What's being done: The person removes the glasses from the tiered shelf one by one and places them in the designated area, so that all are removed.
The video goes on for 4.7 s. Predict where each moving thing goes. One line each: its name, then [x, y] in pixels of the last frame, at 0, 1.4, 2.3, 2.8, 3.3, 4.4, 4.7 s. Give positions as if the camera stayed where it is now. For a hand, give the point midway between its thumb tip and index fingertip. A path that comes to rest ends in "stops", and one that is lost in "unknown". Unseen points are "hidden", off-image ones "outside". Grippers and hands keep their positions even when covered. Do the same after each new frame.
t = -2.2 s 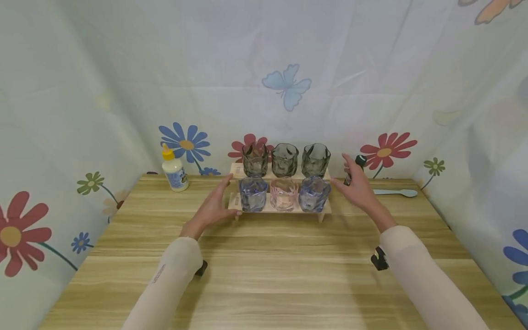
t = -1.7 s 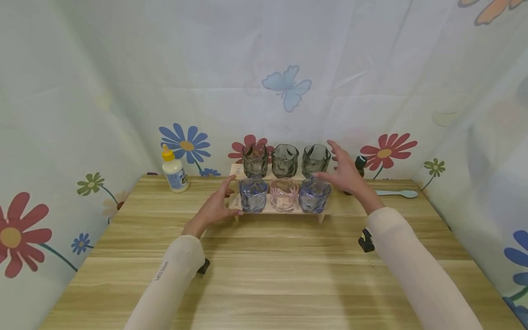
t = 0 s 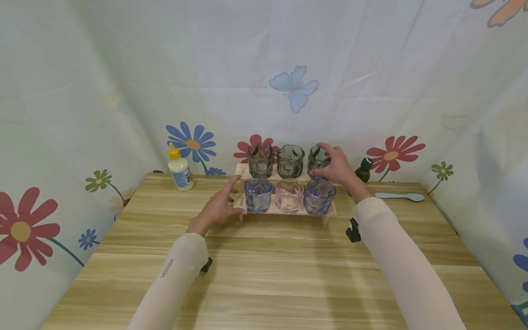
smoky gray glass: [321, 162] [347, 166] [360, 185] [361, 199] [360, 211] stops
right hand: [308, 158] [334, 162] [346, 180] [349, 194] [346, 206] [347, 209] [347, 202]

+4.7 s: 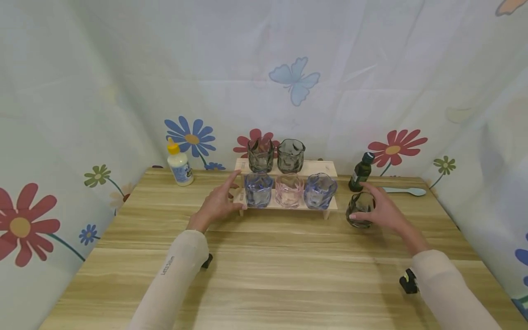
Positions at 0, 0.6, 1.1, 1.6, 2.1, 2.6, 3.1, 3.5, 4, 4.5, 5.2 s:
smoky gray glass: [290, 156] [290, 156] [290, 156] [290, 156] [290, 156] [290, 157] [291, 157] [291, 156] [292, 156] [301, 150] [336, 150]
right hand: [348, 197] [340, 170] [317, 154] [301, 151] [287, 150] [280, 151] [278, 152] [279, 151] [280, 150] [290, 145] [324, 145]

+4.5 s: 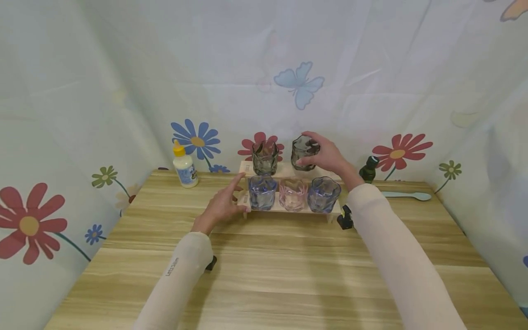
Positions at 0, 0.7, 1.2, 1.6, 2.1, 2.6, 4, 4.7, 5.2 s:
smoky gray glass: [305, 153] [340, 153] [363, 159] [379, 170] [393, 183] [399, 196] hidden [395, 216] [395, 216]
right hand: [294, 148] [328, 148] [351, 154] [365, 164] [380, 175] [386, 189] unknown

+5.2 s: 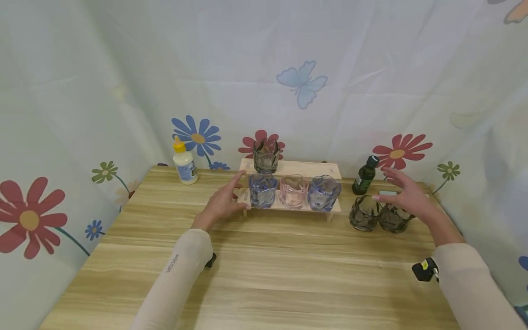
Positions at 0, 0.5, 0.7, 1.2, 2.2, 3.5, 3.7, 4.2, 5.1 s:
smoky gray glass: [266, 157] [266, 157] [266, 157] [266, 157] [266, 157] [265, 157] [266, 157] [270, 155] [296, 152]
right hand: [370, 181] [340, 162] [326, 156] [298, 153] [268, 152] [258, 153] [258, 153] [261, 153] [289, 147]

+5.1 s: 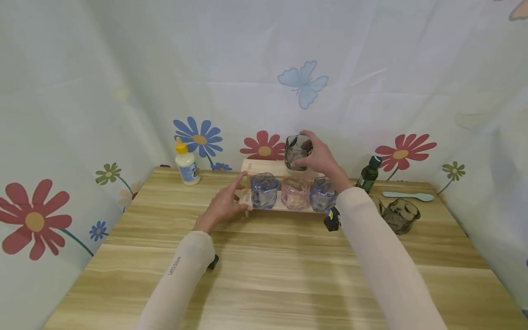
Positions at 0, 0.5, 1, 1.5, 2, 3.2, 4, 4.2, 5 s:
smoky gray glass: [298, 152] [321, 152] [358, 157] [397, 167] [424, 182] [435, 218] stops
right hand: [290, 148] [313, 147] [349, 152] [386, 161] [415, 174] [427, 211] [424, 211] [424, 209] [418, 179]

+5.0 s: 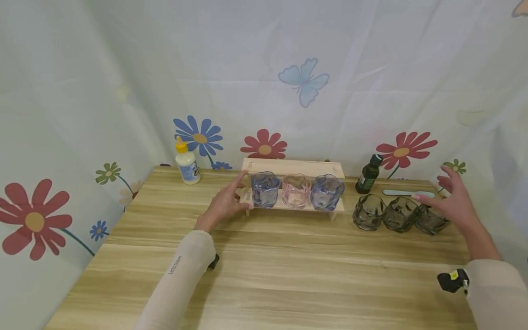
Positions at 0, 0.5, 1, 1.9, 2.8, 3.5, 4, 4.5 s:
blue glass: [327, 192] [327, 192] [327, 192] [326, 193] [327, 193] [341, 202] [352, 216] [366, 229]
right hand: [419, 177] [373, 174] [339, 185] [319, 187] [318, 186] [331, 195] [341, 209] [354, 220]

